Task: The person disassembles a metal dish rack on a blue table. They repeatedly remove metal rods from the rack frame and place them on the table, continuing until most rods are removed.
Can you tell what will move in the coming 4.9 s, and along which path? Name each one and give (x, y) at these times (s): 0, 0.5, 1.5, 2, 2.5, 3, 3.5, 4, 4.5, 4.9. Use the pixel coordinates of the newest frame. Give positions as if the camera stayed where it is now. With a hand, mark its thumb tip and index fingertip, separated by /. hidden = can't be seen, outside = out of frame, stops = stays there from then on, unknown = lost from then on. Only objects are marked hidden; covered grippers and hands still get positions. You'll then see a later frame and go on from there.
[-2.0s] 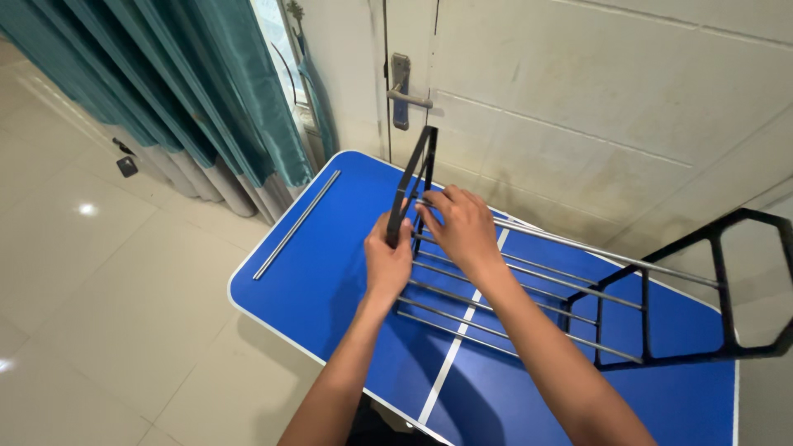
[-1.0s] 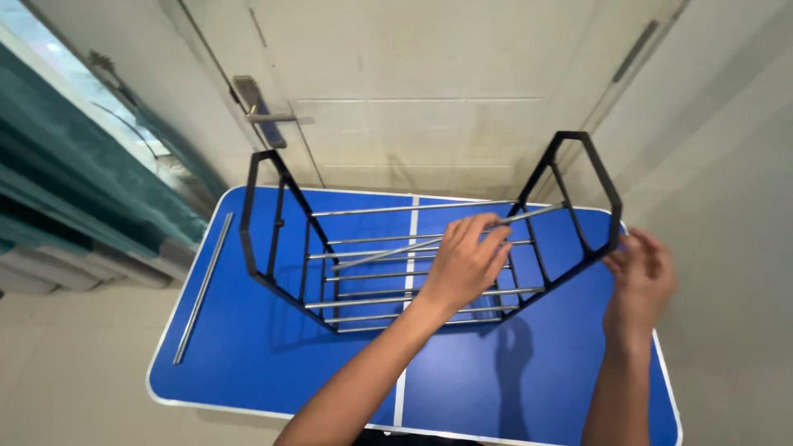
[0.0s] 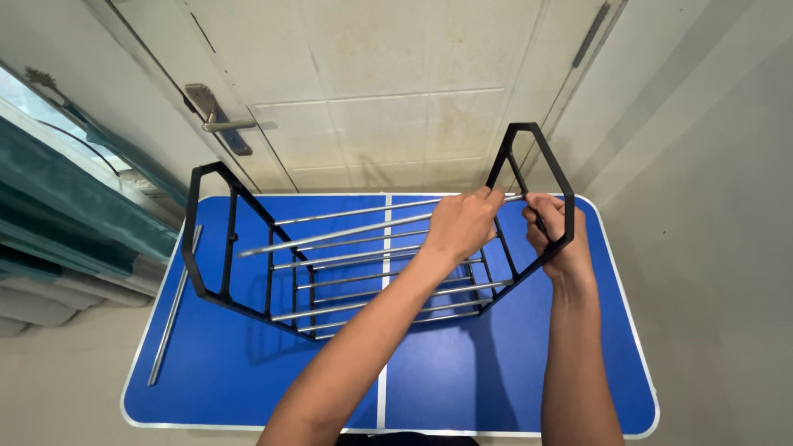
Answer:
black-framed metal dish rack: (387, 258) (394, 260) (424, 252) stops
silver metal rod: (382, 225) (379, 237) (306, 324) (253, 390) (262, 340) (225, 306) (200, 295) (188, 297) stops
left hand: (490, 209)/(490, 205) (484, 198)/(484, 195) (330, 294)/(303, 259) (215, 368)/(187, 359) (243, 389)/(234, 372) (177, 377)/(165, 362) stops
right hand: (535, 194)/(527, 204) (546, 196)/(534, 204) (411, 380)/(404, 361) (353, 427)/(348, 416) (294, 392)/(294, 385) (234, 362)/(240, 349) (201, 350)/(210, 330) (192, 347)/(199, 324) (188, 347)/(191, 321) (188, 347)/(190, 320)

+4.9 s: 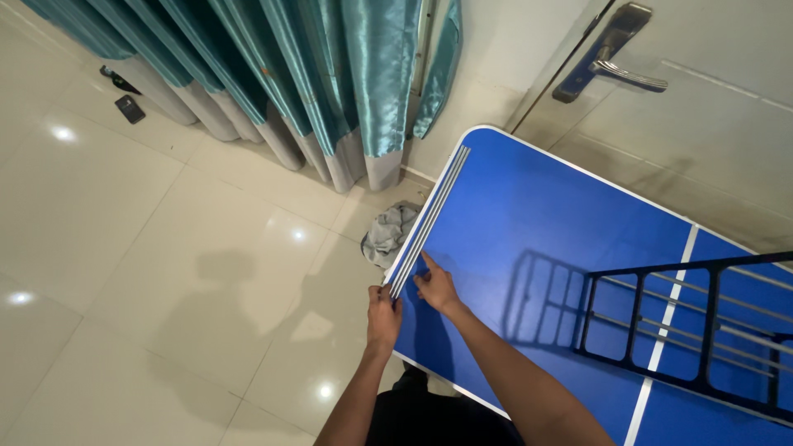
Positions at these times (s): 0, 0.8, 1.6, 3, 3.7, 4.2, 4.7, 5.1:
black-framed metal dish rack: (706, 332) (706, 332) (706, 332) outside outside outside outside outside
silver metal rod: (748, 412) (748, 412) (748, 412) outside outside outside outside outside
left hand: (398, 300)/(389, 285) (402, 299)/(392, 286) (663, 414)/(660, 387) (670, 421)/(703, 407) (673, 411)/(688, 401) (653, 385)/(670, 381) (638, 379)/(635, 345) outside
right hand: (416, 279)/(422, 250) (449, 316)/(455, 288) (640, 422)/(644, 404) (704, 443)/(713, 437) outside/(754, 442) outside outside outside

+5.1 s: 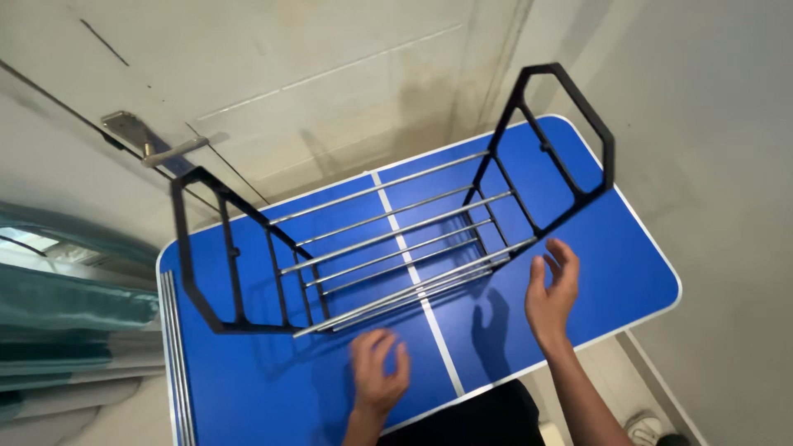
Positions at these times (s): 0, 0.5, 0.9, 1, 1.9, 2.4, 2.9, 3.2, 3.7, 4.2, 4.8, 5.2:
black-framed metal dish rack: (396, 238) (395, 242) (391, 250) (390, 255) (413, 247) (426, 228) stops
silver metal rod: (416, 287) (430, 286) (431, 300) (435, 309) (442, 343) (428, 358) outside (302, 440) (265, 383) (236, 366) (182, 352) (173, 356)
left hand: (399, 345)/(391, 337) (510, 278)/(516, 254) (521, 273)/(520, 268) (522, 272)/(518, 274) (485, 273)/(490, 272) (426, 340)/(423, 323) outside/(268, 428) (227, 439)/(224, 425) (265, 414)/(261, 405) outside (214, 435)/(182, 436) (206, 440)/(184, 440)
right hand: (538, 257)/(552, 240) (533, 251)/(531, 242) (537, 260)/(533, 252) (536, 261)/(532, 252) (553, 243)/(552, 236) (545, 270)/(554, 247) (434, 433)/(422, 431) (395, 432)/(398, 428) (321, 424)/(322, 418) (266, 409)/(270, 405) (208, 400)/(210, 370) (203, 387)/(201, 365)

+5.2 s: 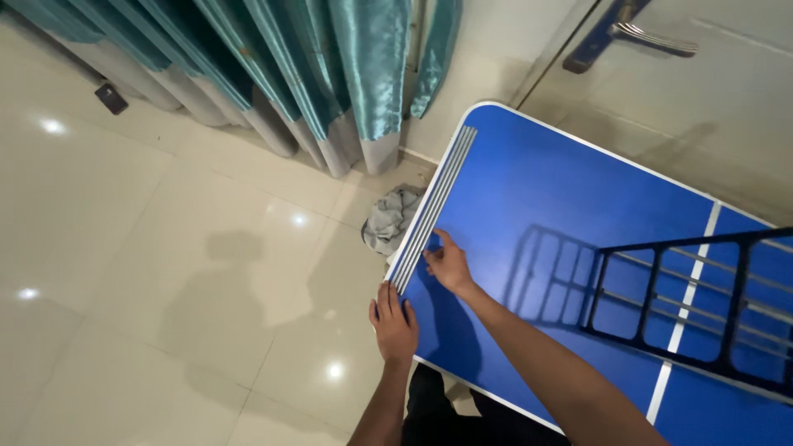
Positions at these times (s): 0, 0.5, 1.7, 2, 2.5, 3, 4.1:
black-framed metal dish rack: (706, 310) (706, 310) (706, 310) (706, 310) (706, 310) (715, 316) (752, 341)
left hand: (408, 302)/(391, 284) (406, 303)/(392, 285) (404, 297)/(388, 282) (413, 307)/(393, 289) (607, 376)/(608, 350) (688, 417)/(680, 382) (733, 382)/(739, 355)
right hand: (426, 253)/(433, 231) (469, 186)/(473, 169) (471, 197)/(487, 173) (502, 313)/(515, 287) (626, 402)/(633, 380) outside outside

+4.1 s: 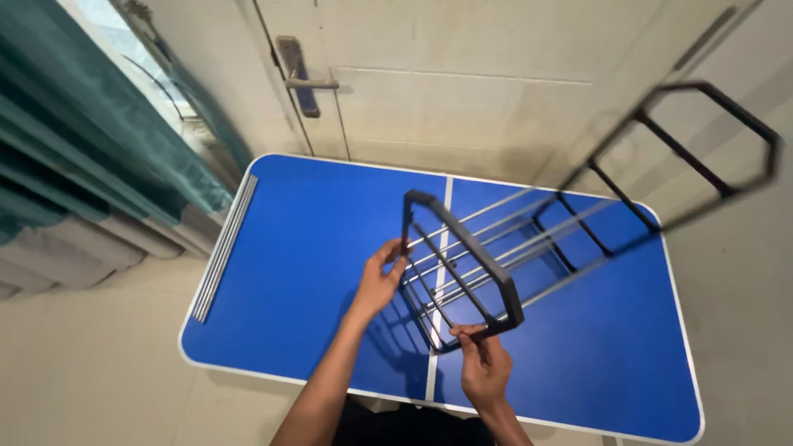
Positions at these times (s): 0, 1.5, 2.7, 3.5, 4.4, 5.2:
black-framed metal dish rack: (527, 248) (416, 243) (487, 240) (468, 251) (414, 254) (447, 238)
silver metal rod: (489, 208) (489, 208) (492, 277) (477, 291) (429, 298) (383, 358)
left hand: (406, 257)/(407, 239) (470, 324)/(466, 289) (361, 309)/(367, 292) (341, 303)/(352, 300) (545, 303)/(543, 290) (460, 340)/(468, 323)
right hand: (465, 335)/(464, 330) (522, 291)/(532, 278) (367, 314)/(366, 301) (412, 316)/(413, 301) (560, 293)/(562, 282) (572, 321)/(590, 314)

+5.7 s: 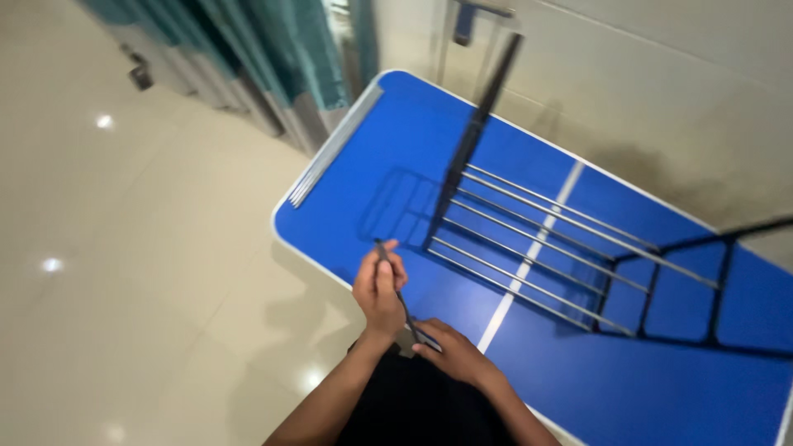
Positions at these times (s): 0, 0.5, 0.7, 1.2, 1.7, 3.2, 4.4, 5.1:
silver metal rod: (404, 310) (370, 285) (383, 264) (391, 196) (365, 154) (354, 138) (353, 140) (361, 143)
left hand: (384, 259)/(393, 243) (314, 236)/(304, 227) (324, 233)/(319, 228) (302, 205)/(294, 190) (310, 204)/(307, 183) (315, 202)/(309, 185) (304, 194)/(299, 185) (313, 199)/(307, 183)
right hand: (416, 348)/(412, 321) (416, 324)/(415, 311) (411, 304)/(412, 292) (381, 233)/(389, 230) (346, 188)/(355, 184) (339, 163)/(354, 154) (385, 98)/(393, 83) (361, 176)/(371, 163)

